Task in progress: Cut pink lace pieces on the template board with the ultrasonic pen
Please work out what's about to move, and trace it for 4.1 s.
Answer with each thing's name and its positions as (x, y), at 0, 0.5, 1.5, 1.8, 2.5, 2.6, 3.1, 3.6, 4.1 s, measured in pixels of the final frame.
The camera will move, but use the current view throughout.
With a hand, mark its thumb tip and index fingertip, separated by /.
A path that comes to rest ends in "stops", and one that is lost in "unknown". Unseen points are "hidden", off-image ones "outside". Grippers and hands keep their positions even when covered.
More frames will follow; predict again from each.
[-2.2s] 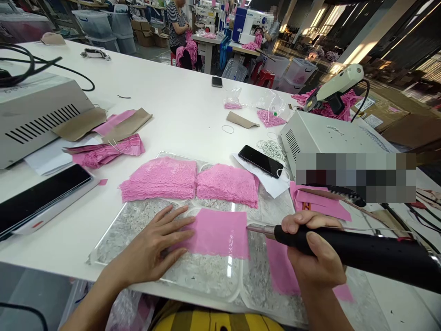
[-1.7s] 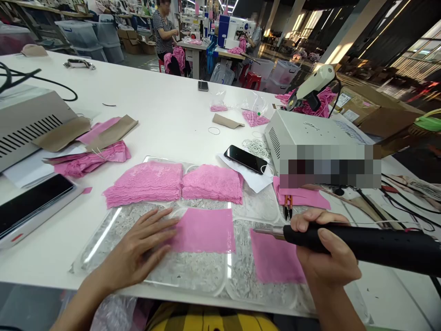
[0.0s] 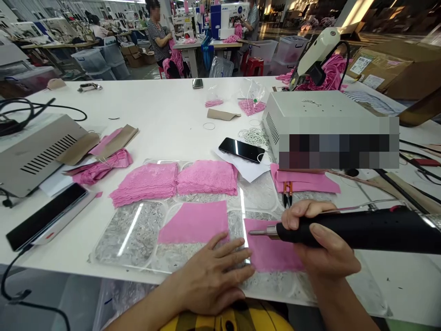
black ultrasonic pen: (355, 231) (351, 231) (364, 233) (357, 234) (410, 248) (406, 245) (387, 238) (432, 247) (425, 244)
left hand: (246, 294)/(253, 272) (244, 295)/(253, 273) (243, 300)/(252, 280) (243, 302)/(253, 280) (246, 256)/(255, 242) (246, 251)/(254, 237) (245, 249)/(253, 236) (242, 247)/(253, 236) (241, 246)/(253, 236)
right hand: (313, 226)/(311, 219) (308, 225)/(306, 219) (324, 238)/(316, 227) (320, 244)/(310, 233) (358, 231)/(358, 222) (348, 227)/(351, 220) (329, 221)/(331, 217) (374, 230)/(373, 225) (357, 225)/(358, 222)

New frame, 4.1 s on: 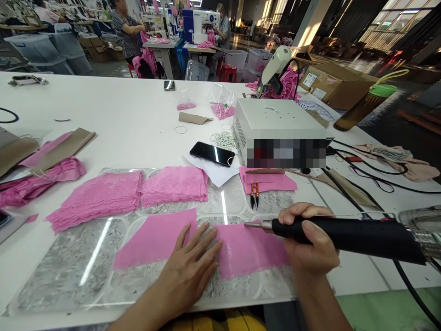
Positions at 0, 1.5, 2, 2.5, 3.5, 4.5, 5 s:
black ultrasonic pen: (348, 234) (407, 260) (404, 257) outside outside outside hidden
pink lined lace piece: (252, 248) (252, 248) (252, 248) (252, 248) (252, 248) (253, 239) (237, 267)
left hand: (210, 258)/(222, 244) (209, 256)/(222, 241) (209, 257)/(222, 241) (209, 255)/(222, 241) (208, 255)/(223, 240) (279, 286)/(271, 275) (264, 235)/(262, 234)
right hand: (303, 223)/(305, 220) (355, 242)/(356, 235) (344, 236)/(345, 231) (380, 259)/(378, 251) (404, 275)/(404, 265) outside unknown

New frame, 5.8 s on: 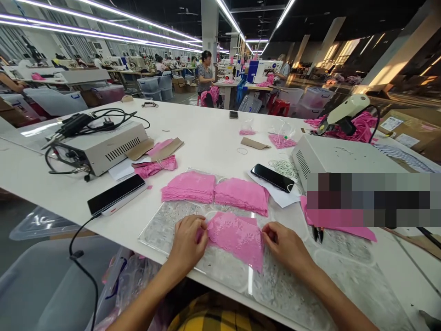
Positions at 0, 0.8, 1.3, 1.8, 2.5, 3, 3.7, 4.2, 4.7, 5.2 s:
pink lined lace piece: hidden (229, 237) (228, 226) (190, 169) (189, 188) (192, 186) hidden hidden hidden hidden
pink lined lace piece: (236, 236) (229, 234) (227, 224) (190, 167) (189, 186) (192, 185) hidden hidden hidden hidden
left hand: (202, 231)/(206, 232) (197, 244)/(203, 233) (197, 220)/(199, 224) (172, 174)/(172, 171) (178, 187)/(178, 188) (172, 194)/(176, 196) (226, 191)/(228, 186) (226, 192)/(226, 188) (224, 193)/(224, 190) (237, 194)/(234, 189)
right hand: (264, 231)/(266, 237) (259, 256)/(251, 248) (255, 229)/(257, 236) (209, 174)/(208, 179) (208, 187)/(205, 191) (222, 191)/(218, 193) (244, 199)/(242, 200) (241, 198)/(239, 201) (243, 197)/(243, 204) (245, 192)/(246, 197)

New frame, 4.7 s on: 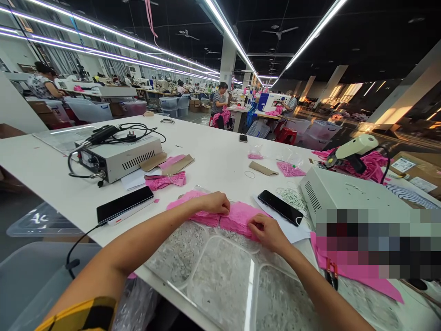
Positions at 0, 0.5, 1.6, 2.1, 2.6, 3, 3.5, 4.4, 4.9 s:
pink lace piece: (240, 215) (249, 218) (228, 275) stops
pink lace piece: hidden hidden hidden (233, 220) (232, 221) (257, 213) (278, 225) (336, 329) (336, 329)
left hand: (231, 217)/(230, 212) (243, 219)/(241, 214) (205, 233)/(212, 234) (227, 217)/(226, 211) (234, 210)/(232, 209) (264, 226)/(248, 214) (268, 230)/(260, 220) (308, 259)/(311, 264) (329, 249)/(329, 240)
right hand: (250, 224)/(249, 231) (253, 218)/(253, 224) (239, 227)/(236, 225) (240, 221)/(241, 228) (235, 211)/(236, 213) (255, 201)/(258, 205) (283, 211)/(285, 219) (344, 277)/(345, 288) (327, 259)/(330, 257)

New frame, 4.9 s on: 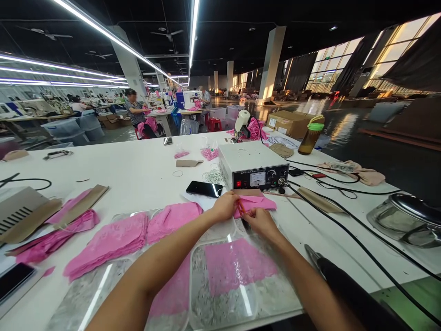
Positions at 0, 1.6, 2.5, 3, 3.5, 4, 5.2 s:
pink mesh lining piece: (254, 203) (255, 203) (253, 204) (244, 208) (231, 254) (240, 262) (235, 275)
pink mesh lining piece: (254, 202) (255, 203) (253, 203) (244, 206) (233, 252) (242, 262) (246, 271)
right hand: (242, 214)/(245, 211) (248, 212)/(249, 217) (247, 214)/(249, 213) (242, 215)/(247, 210) (264, 255)/(247, 249) (276, 260)/(256, 253) (271, 255)/(263, 246)

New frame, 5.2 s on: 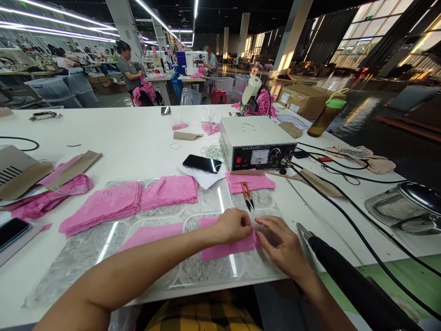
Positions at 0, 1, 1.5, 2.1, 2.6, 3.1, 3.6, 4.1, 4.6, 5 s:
pink mesh lining piece: (234, 241) (151, 249) (151, 249) (147, 257) (152, 256) (153, 256) (154, 255) (150, 257) (151, 256) (156, 252)
left hand: (246, 229)/(247, 232) (117, 260)/(116, 256) (127, 248)/(126, 247) (110, 271)/(111, 266) (107, 271)/(106, 272) (108, 271)/(106, 273) (108, 271)/(107, 275) (106, 274)/(106, 276) (109, 262)/(118, 258) (128, 261)/(140, 251)
right hand: (260, 229)/(254, 221) (194, 227)/(193, 228) (188, 244)/(189, 250) (174, 261)/(175, 268) (188, 231)/(191, 234) (186, 227)/(188, 233) (187, 225)/(189, 231) (179, 248)/(180, 253) (180, 262)/(180, 272) (180, 260)/(183, 270)

